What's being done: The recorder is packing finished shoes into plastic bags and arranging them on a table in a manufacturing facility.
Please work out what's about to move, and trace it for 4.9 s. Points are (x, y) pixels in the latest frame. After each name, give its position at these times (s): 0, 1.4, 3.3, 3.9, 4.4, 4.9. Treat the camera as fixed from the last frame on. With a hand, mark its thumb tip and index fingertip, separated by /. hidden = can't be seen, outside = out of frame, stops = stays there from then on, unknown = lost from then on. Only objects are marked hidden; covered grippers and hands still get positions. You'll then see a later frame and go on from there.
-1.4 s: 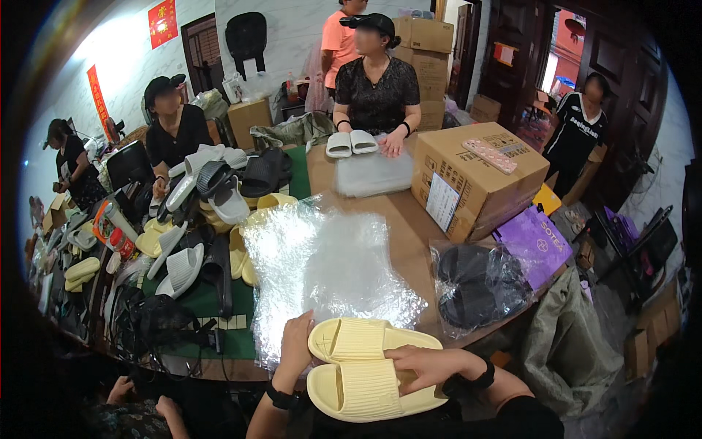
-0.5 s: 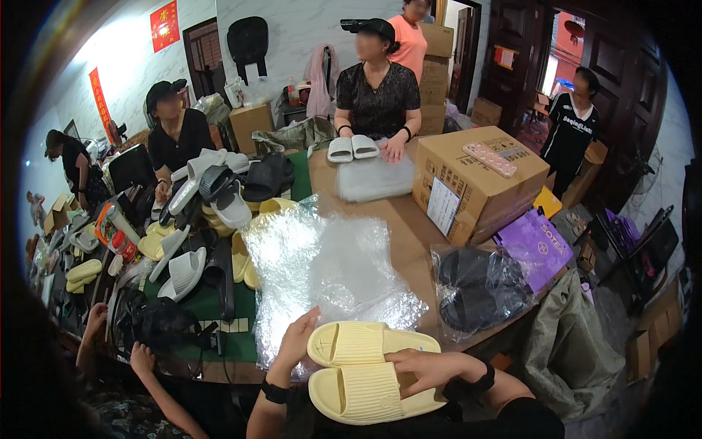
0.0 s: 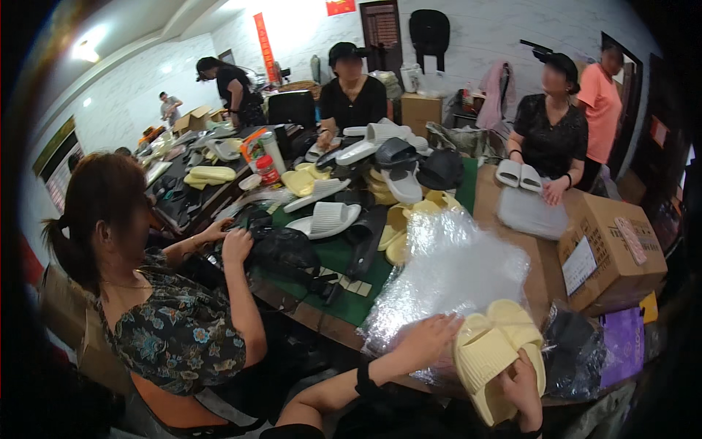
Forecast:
pair of yellow slippers: (499, 358) (474, 316) (473, 311) stops
clear plastic bag: (461, 302) (474, 318) (473, 318) (473, 314) stops
left hand: (449, 339)/(461, 317) (438, 382)/(464, 365) (433, 357)/(442, 342) stops
right hand: (498, 375)/(499, 359) (463, 346)/(477, 318) (445, 362)/(458, 339) (484, 365)/(500, 347) (481, 365)/(494, 351) (480, 363)/(488, 355)

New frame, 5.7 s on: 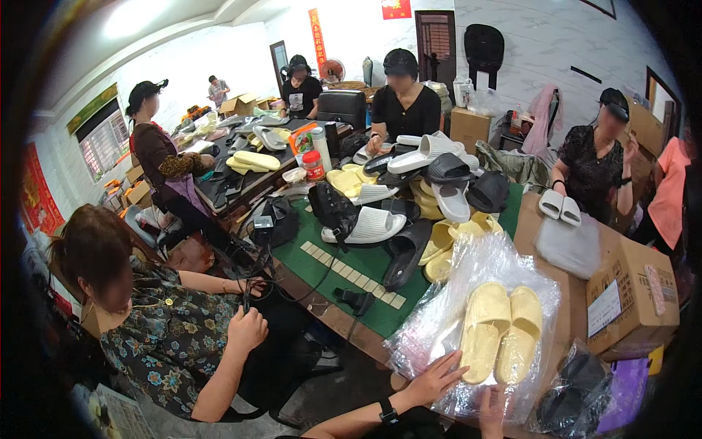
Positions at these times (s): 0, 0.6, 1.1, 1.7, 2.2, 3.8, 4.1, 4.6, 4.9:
left hand: (458, 381)/(469, 365) (449, 379)/(464, 364) (445, 381)/(461, 365) (438, 375)/(451, 365) (435, 371)/(449, 361) (434, 375)/(447, 365) (437, 375)/(450, 364) (439, 376)/(453, 364) (446, 379)/(462, 366)
right hand: (486, 393)/(487, 390) (459, 397)/(466, 383) (457, 402)/(465, 387) outside unknown

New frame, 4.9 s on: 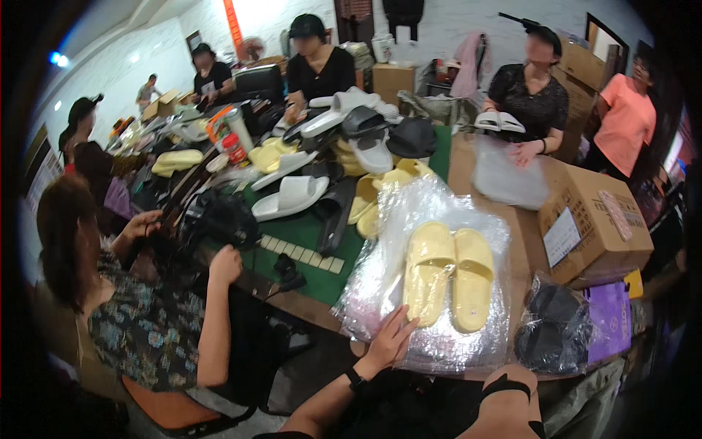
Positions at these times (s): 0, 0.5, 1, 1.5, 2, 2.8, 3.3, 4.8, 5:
left hand: (406, 335)/(417, 319) (408, 333)/(418, 316) (409, 333)/(418, 316) (410, 324)/(409, 302) (407, 303)/(399, 283) (410, 320)/(405, 295) (421, 335)/(420, 304) (415, 324)/(419, 311) (414, 325)/(419, 312)
right hand: outside outside (424, 380)/(425, 340) (443, 364)/(442, 330) (441, 333)/(435, 312) (428, 343)/(443, 301) (459, 336)/(469, 298) (456, 339)/(466, 314) (458, 340)/(468, 318)

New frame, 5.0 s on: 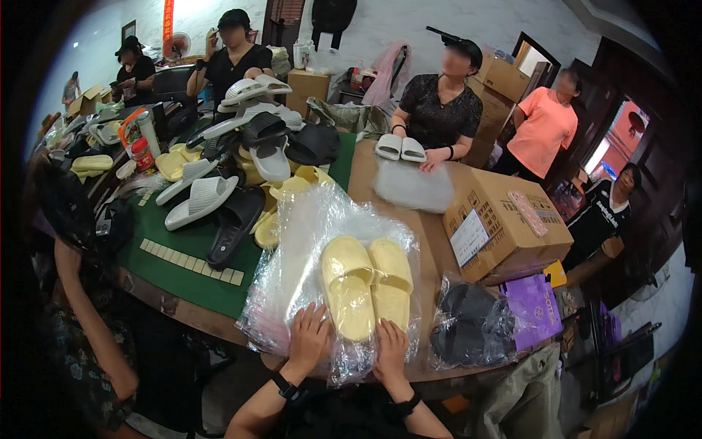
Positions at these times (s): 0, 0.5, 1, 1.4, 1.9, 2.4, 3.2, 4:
pair of yellow slippers: (366, 286) (370, 289) (370, 289) (369, 289) (368, 289) (400, 292) (461, 315) (453, 321)
clear plastic bag: (366, 300) (373, 302) (374, 300) (373, 301) (373, 301) (413, 300) (471, 315) (463, 322)
right hand: (374, 345)/(380, 323) (397, 361)/(410, 359) (358, 386)/(341, 373) (368, 362)/(352, 372) (372, 358)/(359, 363) (478, 329)/(469, 335) (538, 319)/(534, 310) (526, 323)/(524, 314)

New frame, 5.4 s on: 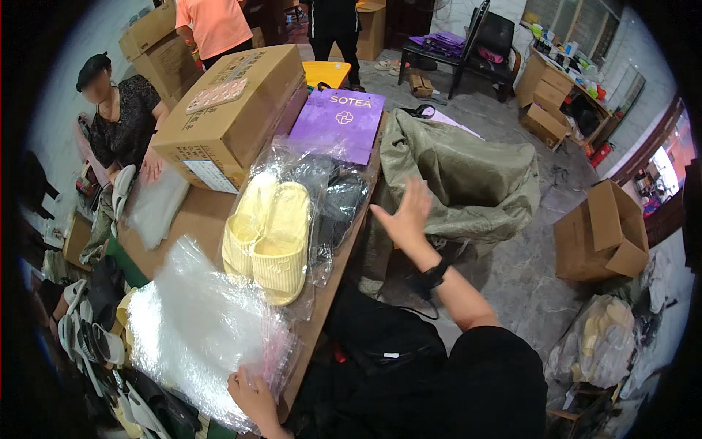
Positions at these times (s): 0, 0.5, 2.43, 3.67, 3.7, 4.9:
large green woven sack: (461, 181) (453, 188) (383, 253) stops
right hand: (377, 211)/(411, 178) (407, 254)/(409, 247) (264, 376)/(239, 360) (263, 381)/(237, 363) unknown

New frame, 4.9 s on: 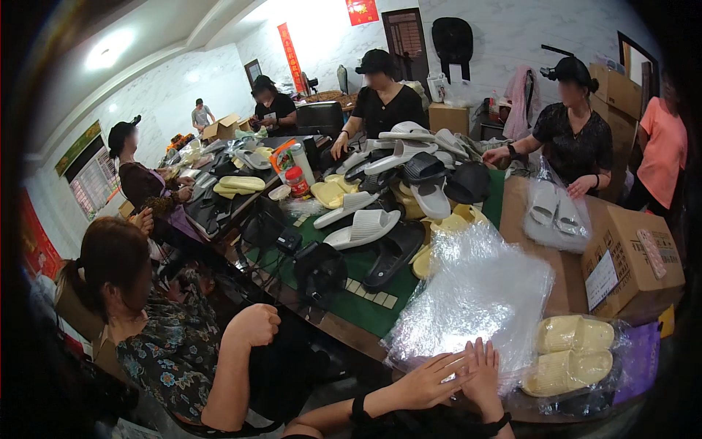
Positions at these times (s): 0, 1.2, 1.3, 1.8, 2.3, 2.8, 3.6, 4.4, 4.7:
light grey ribbed slipper: (362, 228) (362, 228) (362, 228) (362, 228) (362, 228) (362, 229) (364, 222) (418, 306) (418, 306)
light grey ribbed slipper: (346, 209) (346, 209) (346, 209) (346, 209) (346, 209) (346, 209) hidden (470, 293) (477, 297)
left hand: (457, 391)/(474, 372) (446, 369)/(453, 350) (445, 369)/(452, 350) (398, 304)/(399, 289) (380, 261)/(371, 245) (369, 236)/(349, 227) (367, 235)/(365, 234) (484, 310)/(483, 281) outside/(513, 423)

